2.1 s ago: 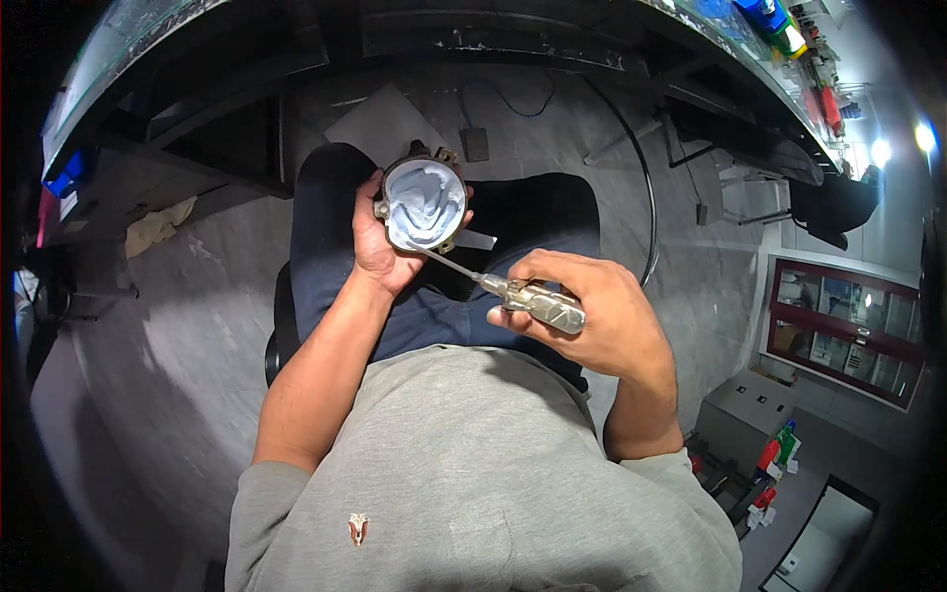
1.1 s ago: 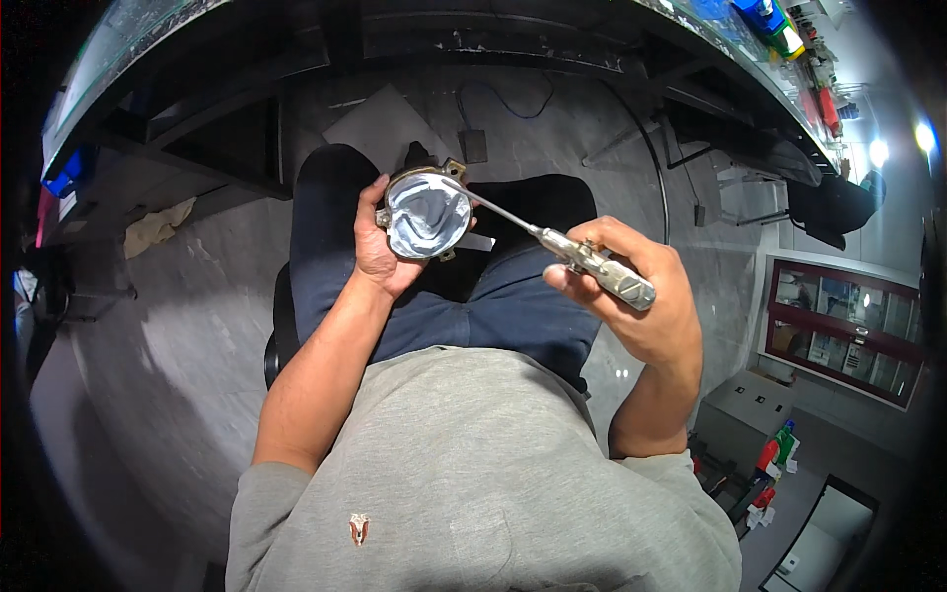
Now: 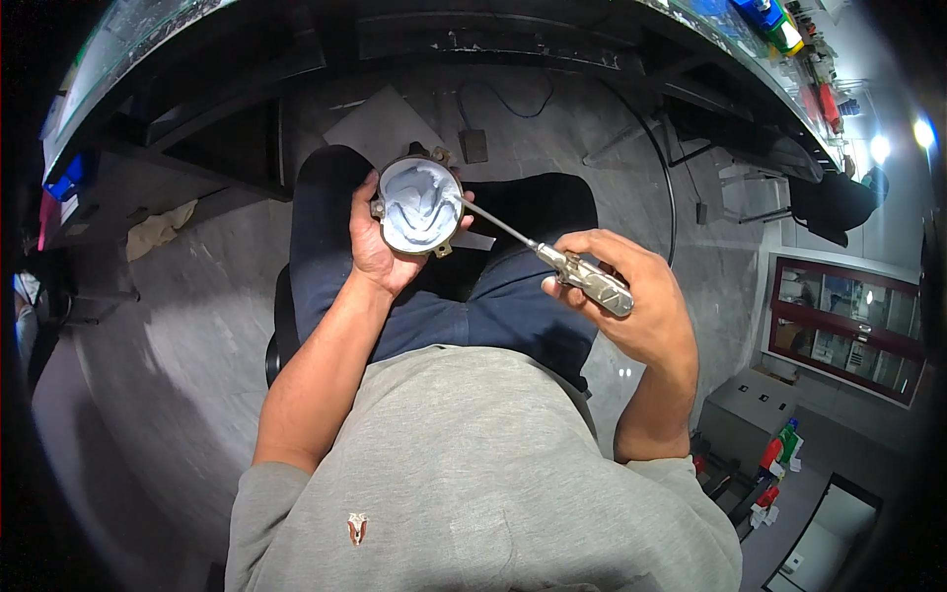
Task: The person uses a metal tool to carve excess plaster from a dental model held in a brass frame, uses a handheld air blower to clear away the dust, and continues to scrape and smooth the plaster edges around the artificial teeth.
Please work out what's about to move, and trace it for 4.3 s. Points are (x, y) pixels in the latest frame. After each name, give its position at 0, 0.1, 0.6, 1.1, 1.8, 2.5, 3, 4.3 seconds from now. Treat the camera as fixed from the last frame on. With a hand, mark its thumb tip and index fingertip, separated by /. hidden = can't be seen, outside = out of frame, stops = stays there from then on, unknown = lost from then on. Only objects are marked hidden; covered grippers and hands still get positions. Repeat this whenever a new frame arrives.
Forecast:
metal air blower gun with hose: (574, 271) (575, 280) (566, 278) (522, 297) (527, 280) (574, 266) (563, 293) (563, 268)
right hand: (544, 286)/(560, 254) (545, 297)/(561, 271) (537, 294)/(553, 261) (503, 318)/(513, 277) (500, 296)/(515, 258) (544, 283)/(557, 253) (535, 308)/(549, 277) (537, 281)/(552, 249)

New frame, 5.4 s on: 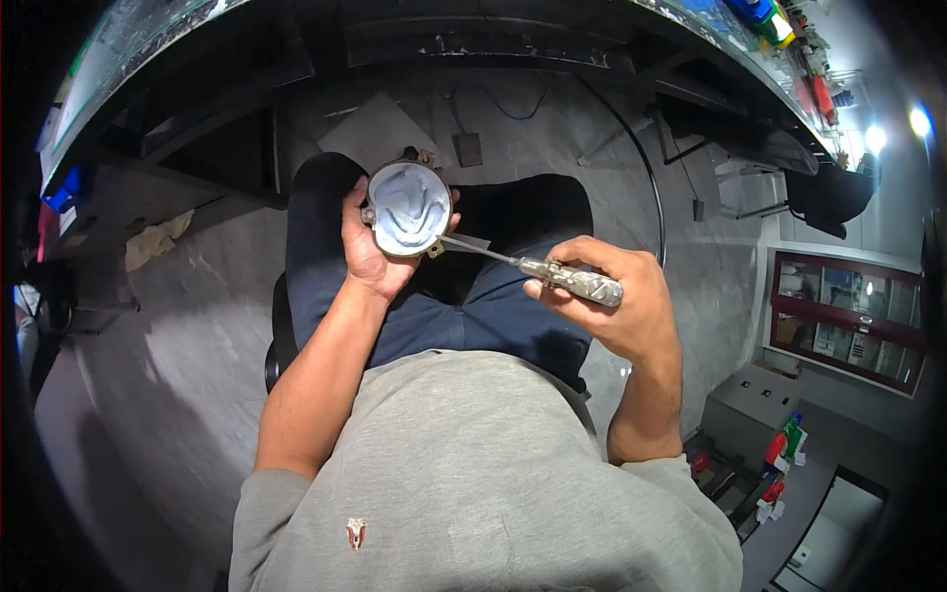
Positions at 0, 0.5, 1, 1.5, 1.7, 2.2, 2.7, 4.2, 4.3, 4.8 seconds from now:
metal air blower gun with hose: (558, 275) (553, 267) (560, 259) (563, 252) (556, 253) (575, 236) (581, 249) (565, 255) (558, 260) (534, 277)
right hand: (531, 289)/(550, 267) (522, 281)/(544, 253) (529, 272)/(549, 250) (527, 264)/(548, 239) (520, 267)/(542, 242) (536, 247)/(560, 222) (552, 258)/(571, 242) (531, 266)/(556, 249) (527, 269)/(552, 251) (502, 292)/(524, 262)

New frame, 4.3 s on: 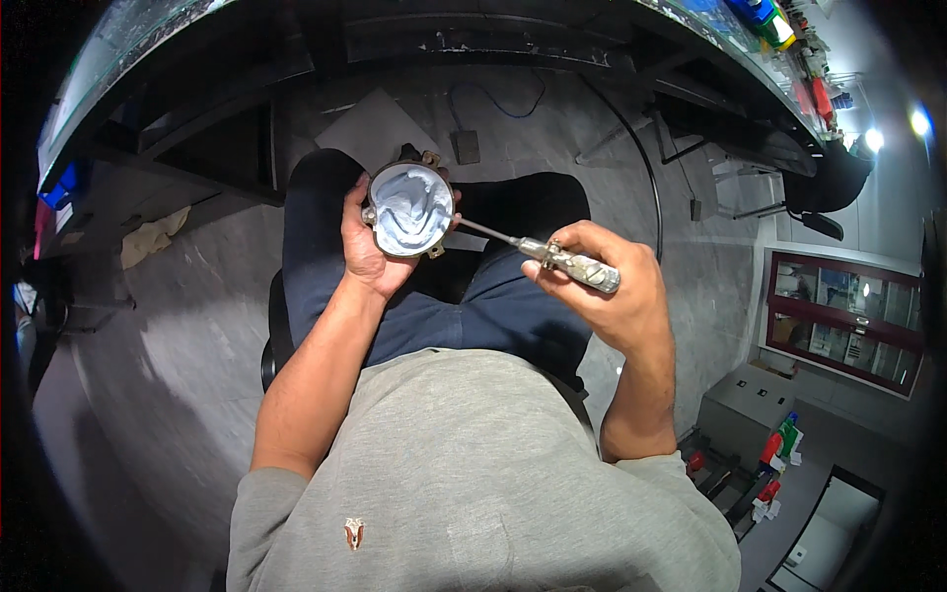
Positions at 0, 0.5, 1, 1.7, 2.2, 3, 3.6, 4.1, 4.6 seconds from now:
metal air blower gun with hose: (558, 259) (534, 276) (521, 283) (520, 278) (510, 276) (546, 264) (553, 257) (543, 259) (540, 261)
right hand: (527, 268)/(552, 249) (502, 290)/(524, 261) (491, 293)/(514, 263) (490, 292)/(514, 262) (485, 288)/(507, 260) (520, 276)/(544, 250) (524, 266)/(549, 238) (517, 273)/(538, 247) (515, 273)/(535, 244)

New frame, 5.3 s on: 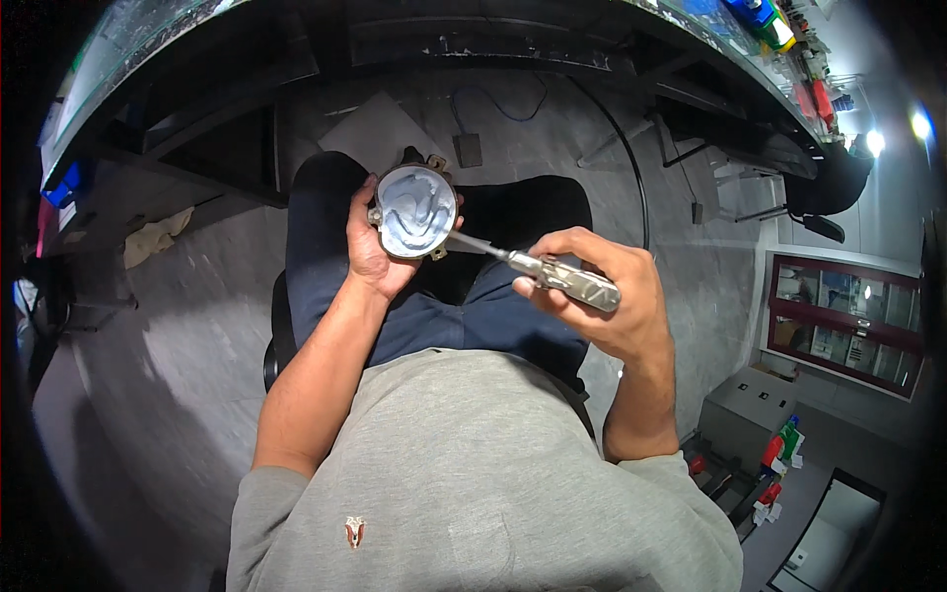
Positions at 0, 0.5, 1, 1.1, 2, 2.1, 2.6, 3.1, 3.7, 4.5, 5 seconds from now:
brass flask half with blue-gray plaster mold: (414, 210) (369, 204) (121, 81) (97, 96) (80, 109) (89, 89) (110, 65) hidden hidden hidden hidden
metal air blower gun with hose: (552, 274) (728, 216) (697, 139) (690, 121) (690, 107) (692, 106) (702, 96) stops
left hand: (365, 170)/(425, 163) (294, 182)/(370, 142) unknown
right hand: (518, 284)/(538, 259) (683, 208)/(677, 195) (705, 151)/(690, 140) (696, 133)/(681, 119) (663, 116)/(683, 111) (660, 111)/(674, 106) (532, 152)/(558, 111) outside outside outside outside

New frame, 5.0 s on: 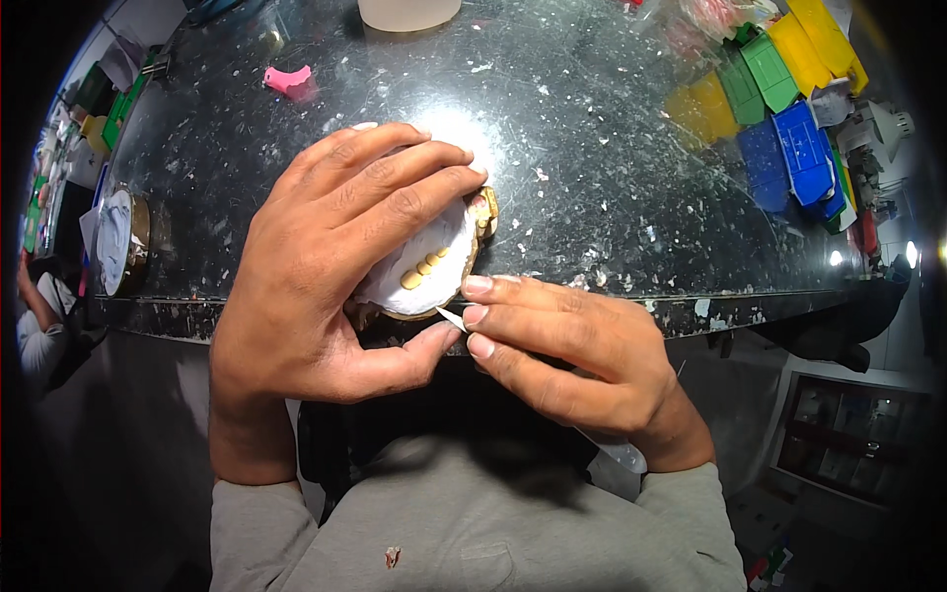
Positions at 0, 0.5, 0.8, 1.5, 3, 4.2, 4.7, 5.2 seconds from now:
brass flask with white plaster and artificial teeth: (414, 249) (414, 253) (413, 251) (414, 252) (421, 249) (398, 236) (398, 260) (395, 261)
thin metal carving tool: (545, 385) (550, 383) (547, 378) (551, 370) (545, 376) (599, 346) (679, 293) (615, 302)
left hand: (417, 330)/(471, 173) (421, 324)/(470, 184) (424, 316)/(470, 184) (449, 295)/(470, 184) (451, 283)/(470, 188) (431, 348)/(358, 109) (423, 409)/(335, 116) (429, 387)/(345, 117)
right hand: (493, 367)/(485, 343) (492, 359)/(494, 351) (491, 357)/(501, 351) (498, 331)/(504, 313) (499, 304)/(494, 281) (528, 319)/(554, 287) (704, 337)/(701, 190) (575, 302)/(607, 256)

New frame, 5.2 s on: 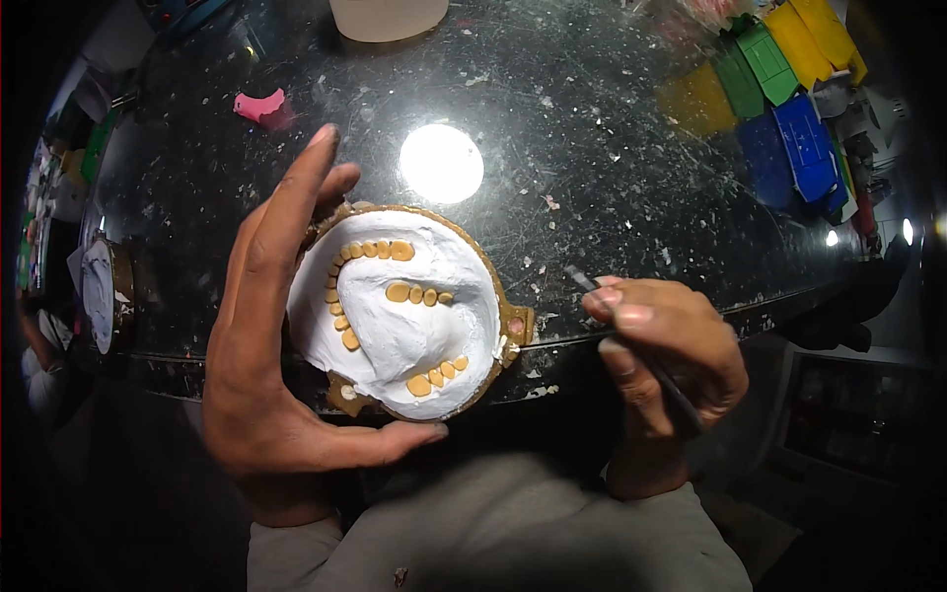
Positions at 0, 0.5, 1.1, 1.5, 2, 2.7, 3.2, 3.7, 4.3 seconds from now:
brass flask with white plaster and artificial teeth: (397, 312) (383, 297) (349, 214) (379, 291) (408, 292) (427, 316) (427, 312) (428, 312) (409, 328)
thin metal carving tool: (639, 351) (659, 355) (652, 345) (649, 369) (594, 420) (590, 426) (607, 407) (613, 401) (626, 387)
left hand: (444, 433)/(324, 151) (323, 357)/(283, 124) (413, 251)/(343, 95) (367, 393)/(306, 150) (427, 325)/(442, 173) (436, 365)/(484, 214) (449, 353)/(482, 216) (457, 353)/(482, 217) (469, 368)/(435, 216)
right hand: (594, 345)/(631, 301) (585, 315)/(597, 291) (581, 300)/(590, 275) (575, 317)/(586, 296) (523, 382)/(525, 371) (517, 404)/(524, 397) (535, 384)/(542, 369) (547, 358)/(556, 347) (555, 368)/(568, 353)

